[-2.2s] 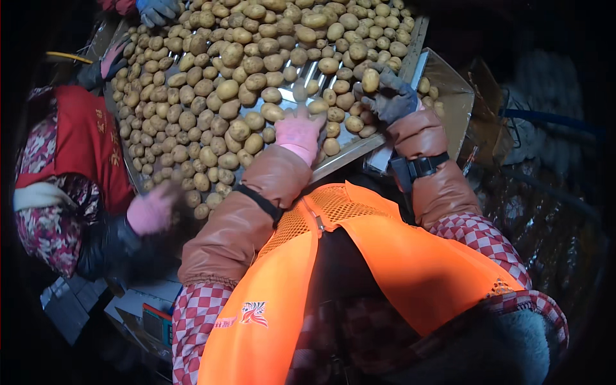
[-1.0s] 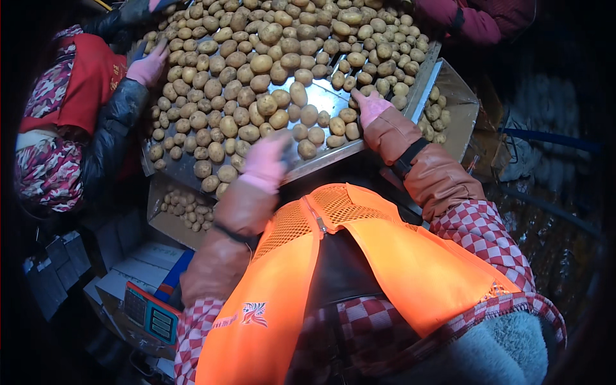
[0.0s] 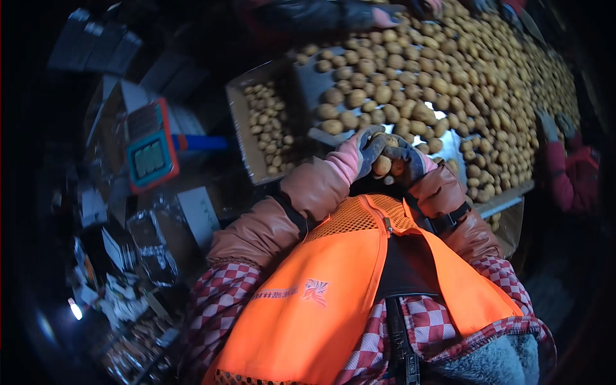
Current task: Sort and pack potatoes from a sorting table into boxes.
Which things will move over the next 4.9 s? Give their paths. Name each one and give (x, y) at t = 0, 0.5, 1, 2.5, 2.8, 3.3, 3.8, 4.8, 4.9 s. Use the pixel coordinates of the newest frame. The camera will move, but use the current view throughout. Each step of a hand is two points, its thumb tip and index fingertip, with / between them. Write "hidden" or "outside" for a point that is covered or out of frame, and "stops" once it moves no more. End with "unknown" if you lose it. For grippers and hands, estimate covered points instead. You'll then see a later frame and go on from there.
handful of potatoes: (387, 164) (304, 171) (387, 136) hidden hidden hidden hidden hidden hidden
left hand: (382, 143)/(380, 132) (289, 160)/(291, 139) (260, 141)/(256, 142) (286, 136)/(285, 123) (288, 134)/(287, 120) (289, 130)/(287, 120) (287, 124)/(279, 115) (289, 146)/(289, 144) (289, 145)/(289, 143)
right hand: (406, 171)/(396, 156) (323, 183)/(318, 171) (397, 158)/(399, 151) (303, 146)/(298, 139) (294, 91)/(284, 58) (300, 54)/(280, 37) (328, 82)/(318, 55) (374, 144)/(370, 122) (374, 144)/(371, 122)

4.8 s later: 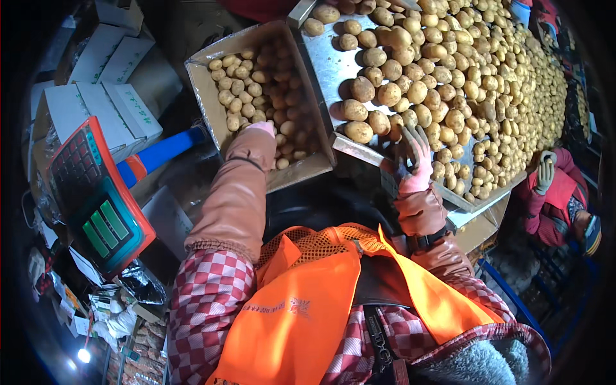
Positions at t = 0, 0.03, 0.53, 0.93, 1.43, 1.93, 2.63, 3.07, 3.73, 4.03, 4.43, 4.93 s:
left hand: (273, 132)/(271, 127) (273, 130)/(270, 126) (308, 140)/(303, 122) (276, 180)/(267, 171) (299, 151)/(296, 144) (272, 148)/(269, 133) (233, 157)/(233, 143) (217, 164)/(213, 154) (224, 191)/(220, 187) (219, 163)/(218, 160) (230, 157)/(229, 155) (204, 185)/(206, 187)
right hand: (401, 152)/(404, 130) (401, 152)/(405, 130) (393, 147)/(395, 123) (396, 134)/(396, 108) (388, 114)/(391, 89) (500, 46)/(480, 16) (476, 52)/(454, 9) (388, 116)/(373, 115) (391, 152)/(384, 153) (383, 162)/(377, 162) (356, 174)/(352, 174) (403, 94)/(409, 83)

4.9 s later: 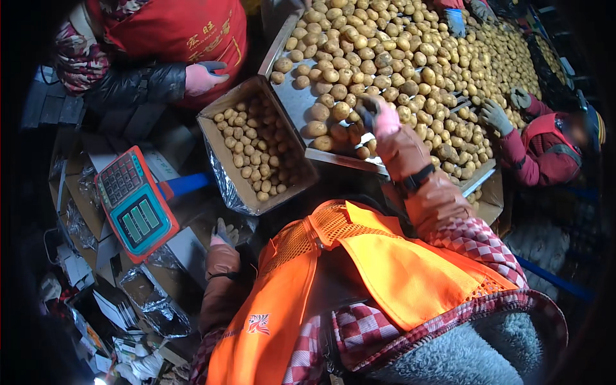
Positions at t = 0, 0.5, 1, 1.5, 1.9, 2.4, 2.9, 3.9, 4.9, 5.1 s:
clear plastic liner bag: (252, 149) (252, 149) (252, 149) (251, 152) (248, 145) (260, 160) (256, 164) (253, 153) (247, 168) (247, 168)
left hand: (220, 219)/(221, 222) (235, 230)/(234, 233) (222, 203)/(222, 206) (239, 188)/(238, 184) (226, 162)/(218, 160) (244, 173)/(247, 168) (254, 181)/(258, 172) (228, 164)/(222, 159) (288, 226)/(280, 217) (281, 276)/(282, 271)
right hand: (355, 107)/(359, 98) (288, 93)/(284, 79) (306, 184)/(301, 182) (322, 184)/(330, 187) (279, 178)/(280, 180) (334, 156)/(332, 149) (381, 143)/(386, 128) (380, 144)/(386, 134) (374, 133)/(380, 122) (371, 129)/(378, 117)

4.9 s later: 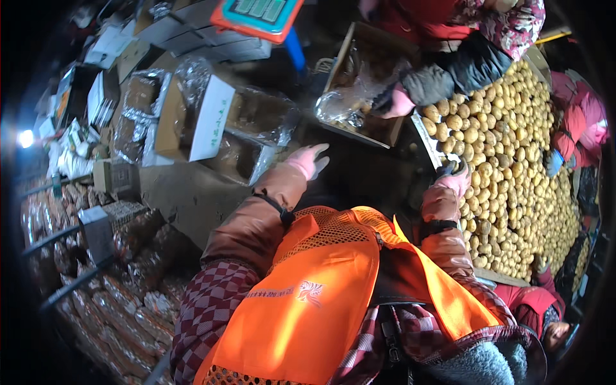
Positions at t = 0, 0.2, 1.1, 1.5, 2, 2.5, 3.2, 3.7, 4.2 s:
white cardboard box with green lettering: (194, 116) (194, 116) (190, 118) (196, 138) (260, 162) (437, 127) (496, 161) (491, 144) (485, 123)
clear plastic liner bag: (193, 87) (193, 87) (193, 87) (192, 113) (293, 163) (506, 133) (547, 184) (533, 163) (536, 156)
left hand: (324, 158)/(324, 146) (265, 194)/(268, 192) (198, 152)/(202, 160) (191, 195)/(190, 196) (185, 210)/(183, 208) (354, 196)/(354, 187) (498, 199)/(519, 182) (482, 165)/(500, 172) (526, 163)/(529, 162)
right hand: (453, 162)/(463, 161) (453, 159)/(464, 157) (408, 197)/(413, 185) (394, 186)/(401, 176) (370, 160)/(358, 150) (467, 210)/(496, 201) (507, 242)/(522, 237) (502, 235)/(528, 226) (517, 238)/(545, 230)

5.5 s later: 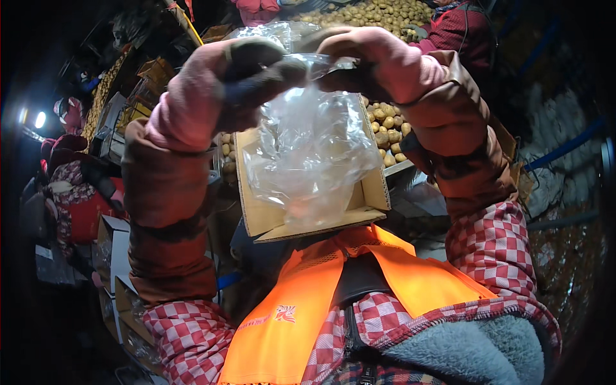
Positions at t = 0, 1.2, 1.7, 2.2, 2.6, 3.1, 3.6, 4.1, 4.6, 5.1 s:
white cardboard box with green lettering: (310, 154) (310, 154) (310, 154) (300, 151) (273, 169) (277, 198) (284, 201) (275, 190) (272, 188) (273, 183)
clear plastic liner bag: (308, 135) (261, 187) (256, 141) (288, 142) (270, 165) (276, 191) (283, 181) (272, 176) (273, 173) (269, 169)
left hand: (284, 85)/(283, 76) (209, 255)/(211, 254) (201, 193)/(204, 183) (255, 235)/(259, 219) (156, 193)/(155, 181) (175, 130)/(173, 128) (161, 124)/(165, 123) (148, 132)/(152, 131) (156, 139)/(160, 138) (159, 131)/(162, 129)
right hand: (334, 97)/(316, 63) (373, 230)/(351, 220) (344, 155)/(325, 151) (372, 213)/(361, 205) (388, 111)/(376, 108) (311, 77)/(312, 70) (283, 62)/(286, 56) (256, 41)/(257, 39) (244, 42)/(242, 46) (233, 36)/(229, 34)

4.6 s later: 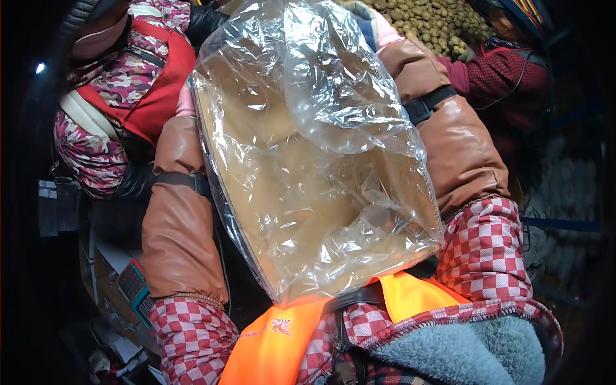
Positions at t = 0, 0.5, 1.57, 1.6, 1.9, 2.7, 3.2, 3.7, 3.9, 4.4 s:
white cardboard box with green lettering: (313, 159) (318, 154) (322, 155) (322, 154) (310, 161) (301, 167) (299, 153) (241, 210) (199, 285) (240, 314)
clear plastic liner bag: (318, 144) (317, 139) (326, 140) (325, 139) (312, 154) (303, 163) (299, 151) (220, 212) (160, 291) (239, 311)
left hand: (202, 75)/(206, 75) (208, 67)/(210, 67) (213, 93)/(212, 91) (214, 91)/(213, 89) (214, 114)/(213, 112) (251, 242)/(248, 236) (204, 205)/(211, 201) (191, 284)/(186, 274) (189, 354)/(177, 349) (231, 353)/(228, 351)
right hand: (340, 12)/(334, 14) (337, 2)/outside (359, 30)/(352, 29) (361, 29)/(354, 27) (360, 50)/(355, 52) (388, 237)/(390, 168) (373, 247)/(380, 224) (383, 216)/(378, 200) (378, 219)/(374, 201) (378, 224)/(374, 206)

